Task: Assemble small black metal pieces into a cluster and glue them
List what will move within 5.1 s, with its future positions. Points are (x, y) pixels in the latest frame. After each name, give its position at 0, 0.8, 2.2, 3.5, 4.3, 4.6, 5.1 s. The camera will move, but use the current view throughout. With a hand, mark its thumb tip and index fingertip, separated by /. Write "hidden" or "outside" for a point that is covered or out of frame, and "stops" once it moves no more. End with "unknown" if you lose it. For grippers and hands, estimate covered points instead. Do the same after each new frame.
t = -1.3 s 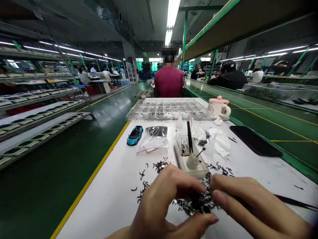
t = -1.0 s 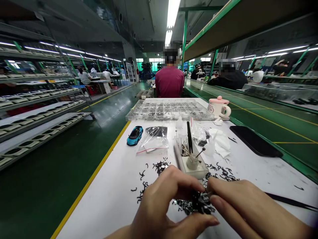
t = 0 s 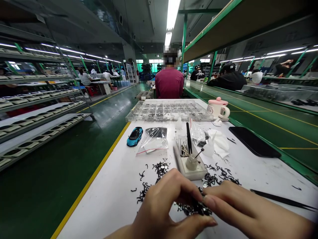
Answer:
left hand: (217, 222)/(201, 203) (221, 228)/(200, 201) (222, 225)/(199, 198) (221, 226)/(203, 203) (222, 227)/(202, 200) (221, 226)/(202, 201) (222, 229)/(204, 207)
right hand: (202, 197)/(203, 221) (215, 198)/(220, 219) (220, 203)/(218, 215) (213, 201)/(210, 212) (212, 199)/(208, 211) (213, 198)/(209, 213) (208, 204)/(209, 211)

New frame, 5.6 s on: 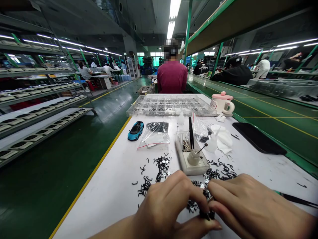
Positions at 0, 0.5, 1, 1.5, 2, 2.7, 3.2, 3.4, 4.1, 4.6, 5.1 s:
cluster of black metal pieces: (207, 212) (208, 202) (209, 205) (209, 207) (210, 207) (210, 207) (208, 206) (207, 203) stops
green-handled craft knife: (277, 193) (276, 186) (274, 180) (276, 181) (276, 181) (275, 183) (274, 184) (270, 184) hidden hidden hidden
left hand: (228, 232)/(205, 216) (222, 227)/(200, 212) (231, 236)/(204, 214) (232, 231)/(204, 208) (234, 238)/(204, 212) (232, 237)/(204, 212) (227, 229)/(205, 210) (226, 227)/(203, 213) (230, 229)/(202, 206) (228, 228)/(200, 206) (226, 228)/(201, 216)
right hand: (214, 205)/(220, 216) (223, 206)/(211, 205) (216, 198)/(215, 208) (216, 198)/(220, 210) (212, 209)/(221, 204) (214, 198)/(223, 211) (213, 197)/(220, 209) (212, 197)/(218, 208) (213, 194)/(214, 209) (215, 194)/(220, 209) (212, 200)/(218, 213)

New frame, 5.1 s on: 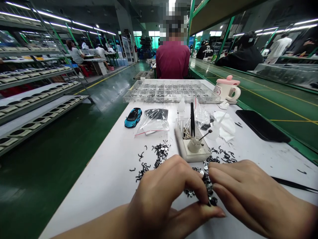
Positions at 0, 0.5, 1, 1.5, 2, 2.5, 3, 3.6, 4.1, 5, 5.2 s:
cluster of black metal pieces: (210, 193) (209, 193) (206, 189) (208, 187) (207, 187) (206, 187) (206, 191) (205, 188) (206, 186) stops
left hand: (230, 220)/(202, 209) (223, 215)/(200, 213) (248, 230)/(209, 201) (229, 217)/(187, 204) (229, 216)/(187, 210) (231, 215)/(191, 207) (227, 217)/(189, 215) (222, 209)/(189, 218) (220, 210)/(183, 213) (222, 207)/(182, 206) (220, 207)/(178, 207)
right hand: (213, 189)/(218, 200) (214, 191)/(216, 202) (211, 189)/(214, 201) (218, 185)/(228, 195) (213, 192)/(217, 194) (214, 187)/(219, 194) (209, 190)/(217, 199) (207, 188)/(213, 206) (219, 185)/(222, 201) (214, 183)/(213, 191) (215, 184)/(218, 193)

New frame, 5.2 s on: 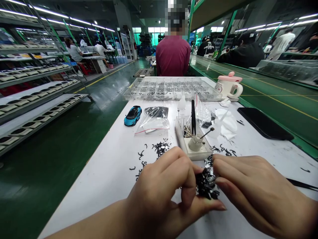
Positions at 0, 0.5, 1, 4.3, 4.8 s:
cluster of black metal pieces: (207, 184) (204, 184) (194, 163) (228, 194) (227, 192)
left hand: (223, 208)/(179, 208) (222, 201)/(183, 204) (203, 170)/(170, 176) (225, 196)/(224, 176) (225, 192)/(228, 174)
right hand: (217, 183)/(220, 193) (215, 188)/(219, 201) (239, 139)/(245, 143) unknown

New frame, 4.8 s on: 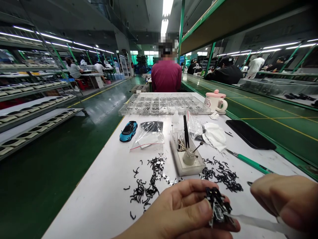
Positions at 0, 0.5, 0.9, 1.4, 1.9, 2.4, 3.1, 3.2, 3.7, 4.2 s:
cluster of black metal pieces: (218, 206) (201, 183) (185, 162) (181, 158) (184, 159) (184, 159) (184, 159) (184, 158) (180, 156) (178, 153)
translucent white glue bottle: hidden (302, 129) (212, 139) (211, 142) stops
thin black ball-tipped applicator stick: (197, 148) (197, 148) (197, 148) (192, 150) (224, 141) (204, 184) (205, 187) (205, 191) (215, 147) (197, 149)
left hand: (215, 205)/(218, 187) (196, 175)/(200, 170) (177, 160)/(186, 160) (173, 153)/(182, 155) (177, 156)/(184, 160) (176, 155)/(181, 158) (176, 156)/(181, 157) (176, 156)/(180, 158) (173, 152)/(179, 154) (170, 149)/(177, 152)

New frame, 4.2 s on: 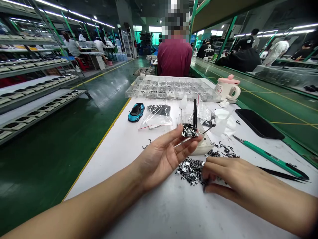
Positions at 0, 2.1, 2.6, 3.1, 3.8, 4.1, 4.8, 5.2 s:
cluster of black metal pieces: (189, 131) (226, 160) (235, 178) (235, 182) (235, 176) (233, 166) (235, 165) (229, 161)
left hand: (182, 126)/(189, 130) (239, 186)/(218, 145) (248, 228)/(235, 156) (247, 237)/(236, 162) (247, 189)/(209, 171) (234, 178)/(200, 166) (233, 184)/(202, 174) (239, 187)/(197, 170)

